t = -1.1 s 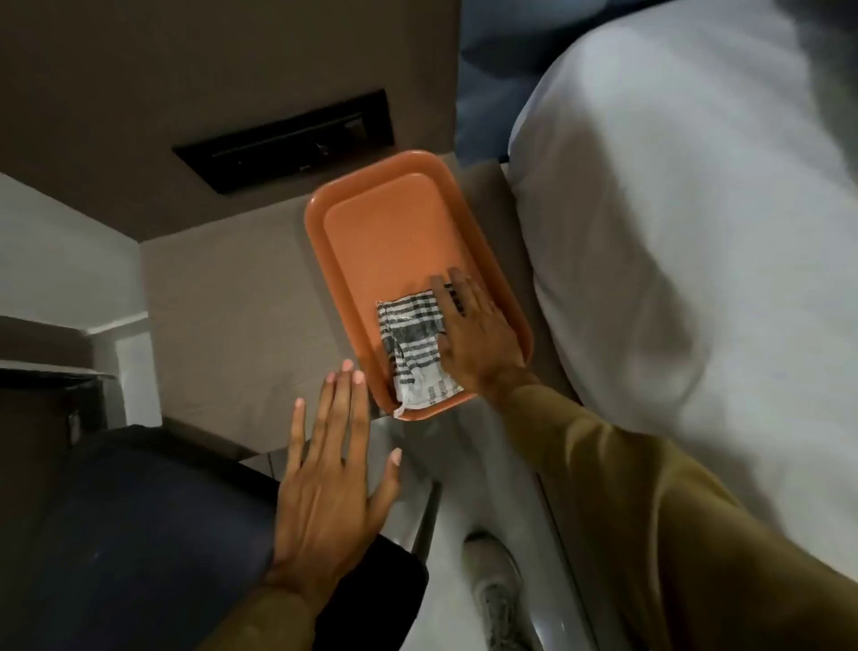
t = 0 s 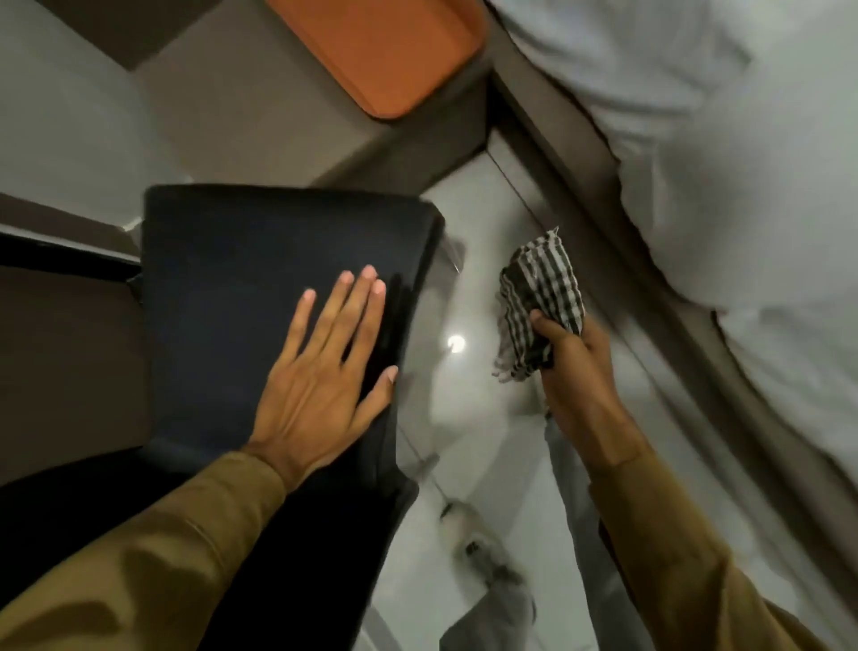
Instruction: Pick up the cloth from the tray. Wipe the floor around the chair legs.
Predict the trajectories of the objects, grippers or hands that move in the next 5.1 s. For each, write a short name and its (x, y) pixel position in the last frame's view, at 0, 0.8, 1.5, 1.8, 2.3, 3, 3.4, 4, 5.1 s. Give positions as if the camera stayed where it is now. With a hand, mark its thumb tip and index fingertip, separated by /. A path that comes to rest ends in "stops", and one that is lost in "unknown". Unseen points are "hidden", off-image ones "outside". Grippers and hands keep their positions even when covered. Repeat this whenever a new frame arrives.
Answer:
black and white checkered cloth: (540, 303) (460, 472) (432, 470) (430, 462) (427, 460) (437, 455) (426, 469) (424, 466) (434, 457)
left hand: (387, 361)/(368, 282) (448, 401)/(438, 343) (451, 395)/(440, 341) (452, 395)/(440, 340) (447, 394)/(437, 340) (443, 393)/(434, 339) (443, 392)/(434, 339) (443, 392)/(436, 339) (443, 390)/(445, 338)
right hand: (535, 316)/(535, 293) (443, 496)/(453, 472) (448, 471)/(433, 453) (435, 468)/(435, 452) (430, 467)/(426, 450) (429, 458)/(422, 440) (428, 488)/(427, 458) (431, 476)/(436, 455) (454, 451)/(433, 452)

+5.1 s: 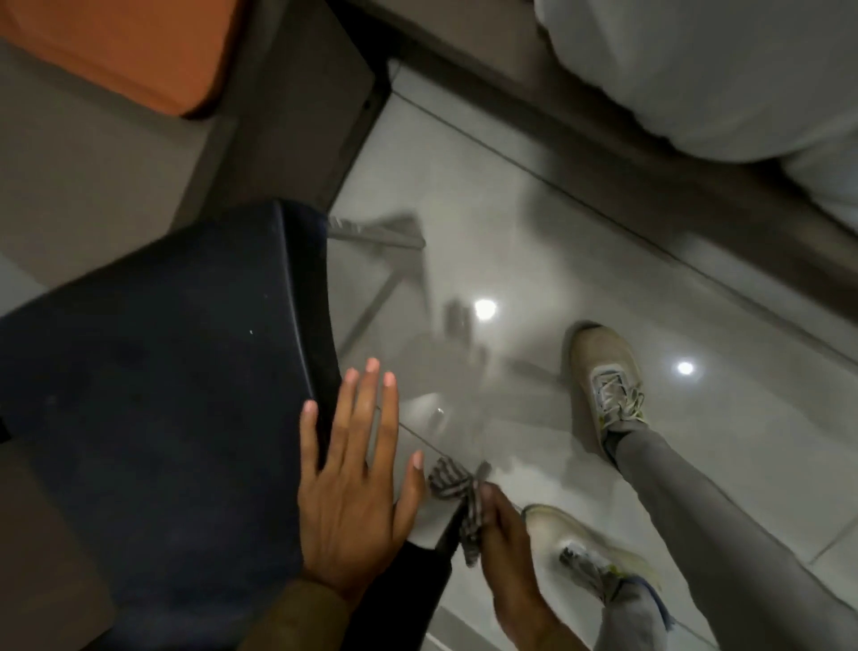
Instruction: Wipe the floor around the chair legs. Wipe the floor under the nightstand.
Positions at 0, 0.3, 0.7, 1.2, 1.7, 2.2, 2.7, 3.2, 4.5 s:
black and white checkered cloth: (460, 499) (494, 322) (347, 183) (348, 204) (373, 209) (385, 220) (378, 215) (376, 217) (314, 110)
left hand: (410, 442)/(383, 371) (259, 125)/(195, 57) (257, 131)/(223, 90) (261, 132)/(224, 92) (265, 128)/(223, 96) (257, 120)/(224, 94) (254, 120)/(227, 94) (254, 117)/(230, 93) (263, 127)/(232, 101)
right hand: (481, 484)/(458, 490) (523, 317)/(486, 321) (352, 198)/(337, 177) (349, 186)/(345, 181) (368, 194)/(361, 189) (386, 206)/(394, 214) (378, 198)/(389, 201) (379, 206)/(381, 209) (346, 101)/(305, 78)

